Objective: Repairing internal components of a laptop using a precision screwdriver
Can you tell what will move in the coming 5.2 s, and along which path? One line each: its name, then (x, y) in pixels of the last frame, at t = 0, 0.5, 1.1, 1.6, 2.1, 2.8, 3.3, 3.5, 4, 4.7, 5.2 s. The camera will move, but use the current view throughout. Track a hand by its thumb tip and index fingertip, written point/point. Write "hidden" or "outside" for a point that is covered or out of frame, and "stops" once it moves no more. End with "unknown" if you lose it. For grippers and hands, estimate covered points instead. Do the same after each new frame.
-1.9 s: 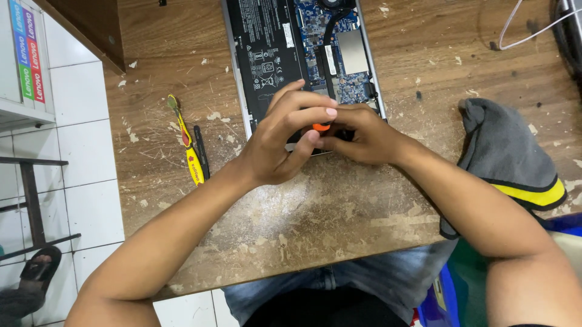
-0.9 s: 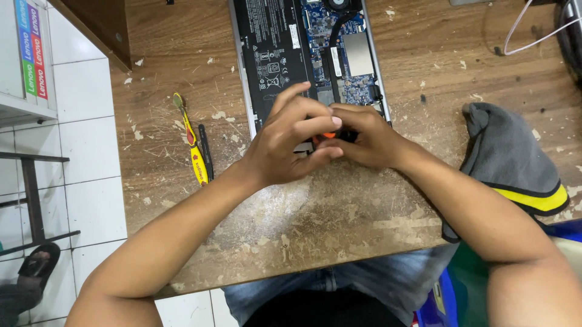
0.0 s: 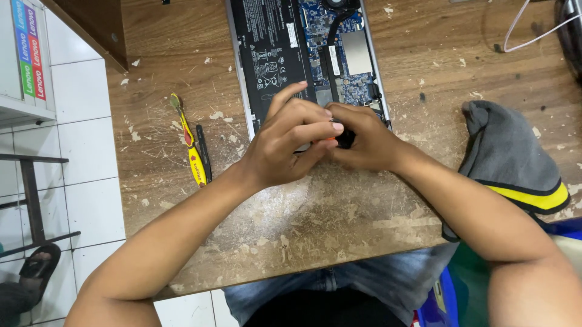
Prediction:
orange and black precision screwdriver: (327, 139) (327, 139) (327, 139) (327, 133) (327, 134) (331, 129) stops
left hand: (336, 142)/(340, 129) (334, 141)/(341, 126) (335, 141)/(339, 129) (329, 138)/(342, 123) (329, 156)/(343, 120) (326, 156)/(347, 113) (324, 150)/(342, 116) stops

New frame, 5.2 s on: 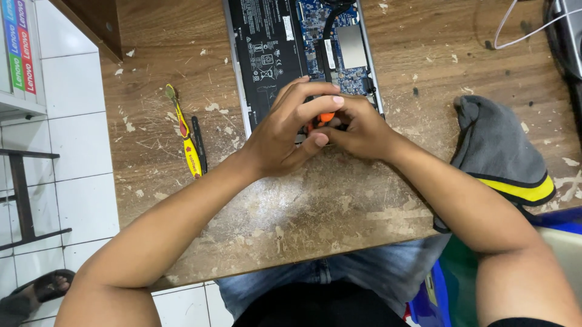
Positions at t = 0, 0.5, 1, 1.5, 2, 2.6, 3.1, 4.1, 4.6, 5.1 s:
orange and black precision screwdriver: (325, 118) (320, 110) (322, 111) (322, 122) (324, 121) (317, 121) (317, 129) (319, 121) (323, 124) (321, 128)
left hand: (323, 136)/(337, 101) (317, 131)/(333, 93) (318, 119)/(333, 94) (334, 132)/(336, 112) (321, 118)/(339, 110) (326, 132)/(336, 105) (331, 137)/(328, 116) (320, 125)/(326, 114) (324, 125)/(329, 117) (332, 130)/(327, 118)
right hand: (314, 130)/(313, 125) (317, 129)/(312, 111) (316, 131)/(308, 120) (315, 132)/(318, 124) (308, 134)/(309, 123) (313, 134)/(310, 123) (313, 138)/(315, 127) (319, 132)/(305, 126) (318, 133)/(307, 129) (315, 139)/(303, 121)

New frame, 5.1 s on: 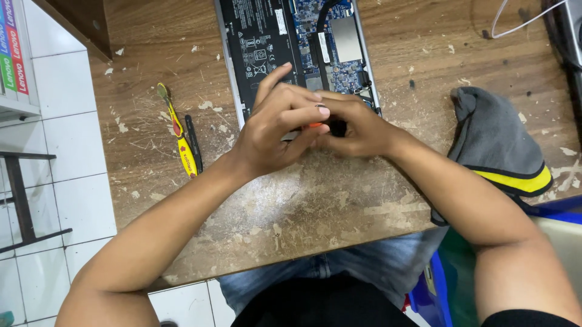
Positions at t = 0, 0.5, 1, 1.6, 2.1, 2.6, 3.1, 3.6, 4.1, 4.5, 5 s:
orange and black precision screwdriver: (316, 125) (316, 127) (321, 124) (316, 128) (317, 117) (318, 114) (317, 116) (317, 116) (320, 116) (321, 117) (314, 111)
left hand: (327, 127)/(321, 115) (330, 133)/(319, 117) (329, 125)/(329, 113) (330, 135)/(325, 115) (326, 134)/(327, 107) (332, 137)/(333, 99) (334, 136)/(334, 101) (333, 135)/(333, 100) (333, 137)/(335, 102) (333, 135)/(335, 102) (331, 130)/(328, 93)
right hand: (310, 136)/(297, 117) (306, 134)/(310, 126) (306, 131)/(306, 123) (308, 134)/(315, 123) (309, 132)/(306, 117) (309, 134)/(305, 113) (312, 130)/(305, 124) (314, 129)/(305, 124) (315, 131)/(306, 126) (315, 132)/(309, 129) (312, 129)/(305, 119)

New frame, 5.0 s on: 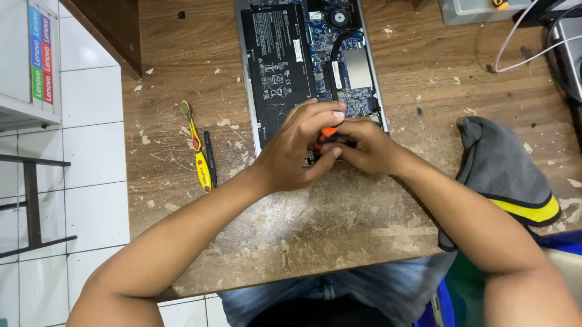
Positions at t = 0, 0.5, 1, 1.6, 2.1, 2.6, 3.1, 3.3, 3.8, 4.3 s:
orange and black precision screwdriver: (327, 133) (328, 132) (328, 136) (328, 144) (330, 147) (331, 146) (326, 140) (324, 137) (330, 132) (329, 133)
left hand: (343, 151)/(342, 117) (334, 148)/(341, 118) (331, 143)/(342, 122) (338, 151)/(339, 137) (335, 151)/(340, 141) (340, 153)/(344, 138) (337, 146)/(338, 129) (341, 154)/(340, 125) (334, 150)/(343, 121) (336, 150)/(343, 117)

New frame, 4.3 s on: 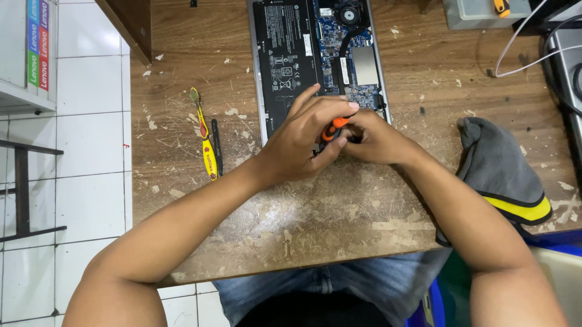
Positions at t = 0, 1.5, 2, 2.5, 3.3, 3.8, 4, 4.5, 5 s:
orange and black precision screwdriver: (337, 125) (349, 134) (342, 127) stops
left hand: (347, 140)/(356, 108) (352, 148)/(366, 121) (349, 143)/(361, 112) (348, 140)/(359, 106) (348, 143)/(357, 108) (347, 142)/(358, 108) (348, 142)/(360, 111) (348, 141)/(356, 109) (349, 143)/(360, 111)

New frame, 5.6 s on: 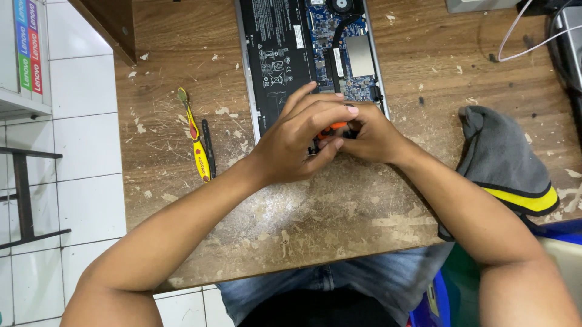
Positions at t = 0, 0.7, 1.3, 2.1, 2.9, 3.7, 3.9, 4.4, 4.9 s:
orange and black precision screwdriver: (336, 126) (335, 135) (334, 121) (327, 131) (328, 136) (332, 135) (331, 131) (329, 132) (329, 125)
left hand: (344, 141)/(356, 110) (343, 141)/(350, 124) (333, 128)/(346, 104) (344, 146)/(343, 117) (331, 143)/(340, 130) (342, 143)/(344, 125) (338, 140)/(347, 123) (330, 140)/(345, 121) (338, 130)/(346, 107)
right hand: (322, 143)/(320, 129) (324, 144)/(324, 135) (323, 142)/(316, 132) (321, 142)/(320, 129) (329, 143)/(320, 134) (331, 146)/(331, 130) (327, 140)/(325, 133) (320, 138)/(323, 124) (315, 137)/(317, 126)

